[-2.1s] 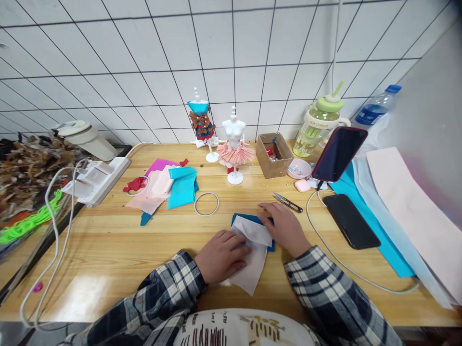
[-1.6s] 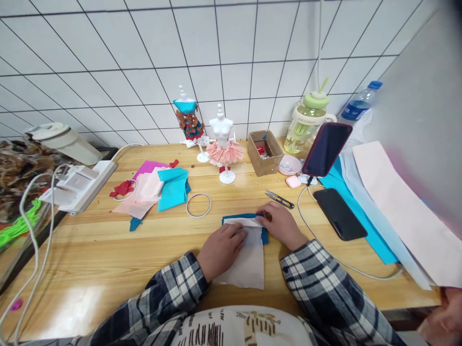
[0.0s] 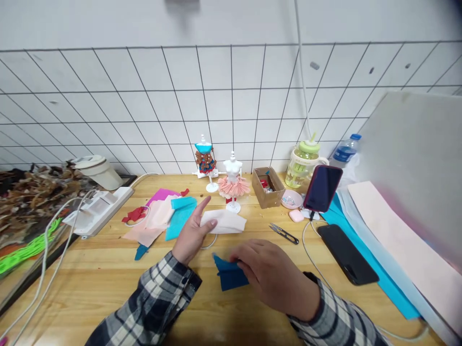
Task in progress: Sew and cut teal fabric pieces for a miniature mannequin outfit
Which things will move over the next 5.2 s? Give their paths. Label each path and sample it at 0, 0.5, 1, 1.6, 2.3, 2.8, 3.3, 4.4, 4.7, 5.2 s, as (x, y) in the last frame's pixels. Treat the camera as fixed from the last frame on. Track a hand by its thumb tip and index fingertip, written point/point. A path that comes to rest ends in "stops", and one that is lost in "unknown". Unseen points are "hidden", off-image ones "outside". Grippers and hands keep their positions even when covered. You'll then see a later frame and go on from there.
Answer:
dark teal fabric piece: (231, 274) (237, 258) (239, 268) (237, 261) (233, 239) (241, 243) (225, 315) (226, 204) (230, 221) (227, 194)
white fabric piece: (223, 222) (231, 227) (238, 234) (232, 225) (234, 216) (235, 210) (228, 272) (232, 228) (233, 249) (228, 230)
left hand: (217, 218)/(210, 198) (222, 235)/(225, 210) (228, 247)/(226, 213) (232, 237)/(234, 243) (225, 231)/(228, 224) (232, 243)/(231, 244) (209, 227)/(242, 243) (228, 217)/(231, 209) (231, 238)/(232, 225) (226, 218)/(224, 203)
right hand: (243, 264)/(232, 265) (248, 230)/(236, 222) (238, 257)/(235, 220) (237, 237)/(237, 227) (268, 209)/(260, 190) (259, 209)/(256, 211) (260, 293)/(242, 306) (266, 227)/(251, 226) (250, 229)/(245, 232) (248, 207)/(242, 194)

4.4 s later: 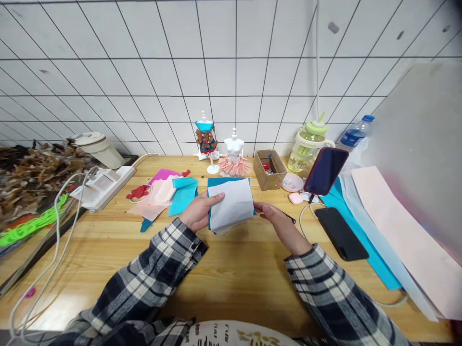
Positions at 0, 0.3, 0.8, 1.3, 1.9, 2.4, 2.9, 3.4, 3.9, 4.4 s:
dark teal fabric piece: (225, 183) (229, 200) (226, 171) (228, 213) (227, 204) (228, 224) (235, 199) (215, 244) (238, 214) (218, 208)
white fabric piece: (231, 206) (231, 225) (226, 206) (227, 240) (225, 230) (217, 200) (217, 209) (213, 205) (215, 214) (219, 241)
black thread snips: (290, 218) (290, 218) (290, 218) (290, 218) (276, 211) (261, 213) (255, 215) (251, 220) (253, 232) (272, 229)
left hand: (227, 195)/(230, 188) (229, 214)/(231, 203) (224, 193)/(223, 180) (225, 230)/(226, 219) (222, 219)/(225, 212) (216, 191)/(226, 187) (207, 189)/(213, 186) (200, 185)/(202, 180) (202, 191)/(207, 186) (213, 220)/(214, 210)
right hand: (263, 205)/(250, 204) (248, 207)/(243, 210) (246, 183)/(242, 171) (253, 218)/(251, 204) (277, 215)/(277, 214) (255, 209)/(247, 202) (242, 212)/(245, 222) (235, 229)/(235, 224) (236, 242)/(240, 239) (272, 222)/(262, 231)

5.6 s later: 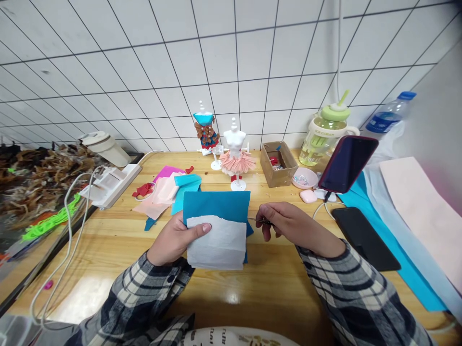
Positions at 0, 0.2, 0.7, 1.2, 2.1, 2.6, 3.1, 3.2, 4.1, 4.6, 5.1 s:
dark teal fabric piece: (218, 209) (219, 209) (222, 211) (221, 212) (221, 219) (222, 220) (223, 221) (223, 219) (226, 222) (229, 224) (232, 226)
white fabric piece: (217, 243) (218, 244) (220, 247) (220, 249) (223, 261) (225, 263) (226, 264) (225, 262) (229, 266) (232, 268) (235, 270)
black thread snips: (266, 223) (261, 225) (257, 224) (257, 221) (254, 225) (252, 226) (253, 224) (254, 226) (255, 224) (252, 225) (252, 228)
left hand: (211, 226)/(213, 213) (212, 226)/(214, 214) (214, 228)/(216, 215) (216, 229)/(215, 216) (218, 223)/(214, 211) (220, 224)/(214, 212) (220, 224)/(214, 213) (220, 224)/(213, 211) (224, 225)/(216, 210) (228, 229)/(220, 217) (231, 233)/(225, 216)
right hand: (257, 207)/(257, 228) (255, 210)/(255, 230) (253, 211)/(255, 232) (253, 210)/(259, 229) (254, 211)/(256, 230) (253, 212)/(258, 235) (254, 211)/(259, 226) (256, 212)/(260, 220) (256, 211)/(263, 217) (254, 213)/(261, 220) (253, 214)/(261, 221)

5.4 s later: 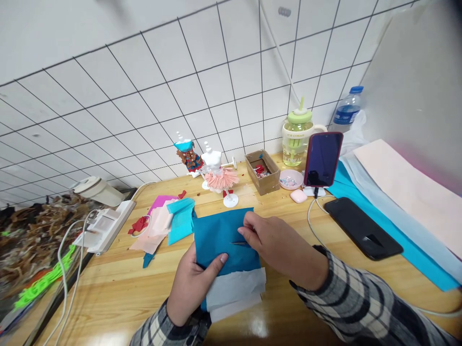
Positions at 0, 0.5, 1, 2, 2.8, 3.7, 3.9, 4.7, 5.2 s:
dark teal fabric piece: (227, 246) (229, 250) (232, 252) (235, 256) (237, 263) (235, 261) (235, 261) stops
white fabric piece: (235, 293) (238, 295) (240, 297) (242, 300) (241, 319) (247, 340) stops
left hand: (225, 253)/(219, 236) (230, 256)/(224, 237) (232, 257)/(227, 238) (237, 259)/(231, 240) (227, 253)/(227, 237) (227, 251)/(224, 232) (227, 252)/(224, 231) (231, 255)/(226, 230) (231, 253)/(228, 229)

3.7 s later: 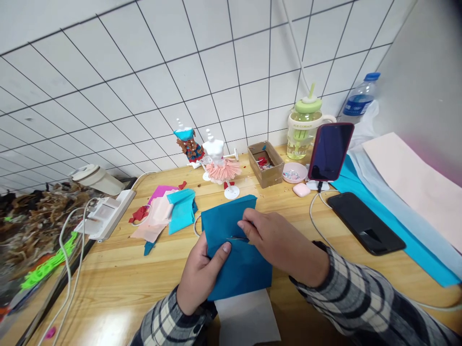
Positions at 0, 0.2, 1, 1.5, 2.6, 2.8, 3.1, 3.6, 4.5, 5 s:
dark teal fabric piece: (236, 252) (236, 253) (239, 255) (236, 256) (239, 270) (237, 270) (239, 275) stops
black thread snips: (243, 239) (243, 240) (242, 241) (241, 240) (244, 249) (244, 249) (244, 253) stops
left hand: (228, 243)/(224, 223) (228, 243)/(225, 223) (232, 247)/(227, 221) (232, 245)/(230, 221) (231, 249)/(230, 235) (231, 249)/(230, 232) (234, 253)/(231, 228) (234, 253)/(228, 226) (233, 253)/(223, 225) (236, 255)/(228, 228)
right hand: (241, 223)/(248, 231) (240, 224)/(248, 231) (239, 226)/(247, 232) (241, 224)/(249, 233) (245, 236)/(252, 245) (244, 236)/(251, 245) (243, 237)/(251, 247) stops

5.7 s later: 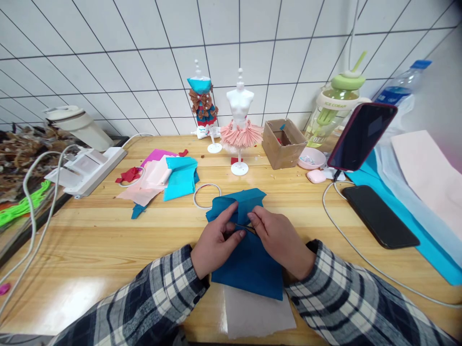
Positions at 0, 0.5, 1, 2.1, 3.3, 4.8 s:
dark teal fabric piece: (247, 249) (245, 239) (222, 212) (235, 216) (241, 225) (234, 196)
white fabric piece: (258, 312) (258, 312) (255, 290) (193, 174) stops
black thread snips: (249, 229) (283, 190) (286, 196) (286, 196) (286, 196) hidden
left hand: (244, 231)/(238, 203) (236, 217)/(234, 216) (198, 194)/(196, 189) (224, 213)/(226, 208) (237, 227)/(244, 209) (228, 166)/(236, 160)
right hand: (250, 214)/(256, 227) (276, 192)/(279, 194) (265, 265)/(257, 246) (267, 202)/(251, 190) (251, 225)/(243, 219) (260, 162)/(247, 143)

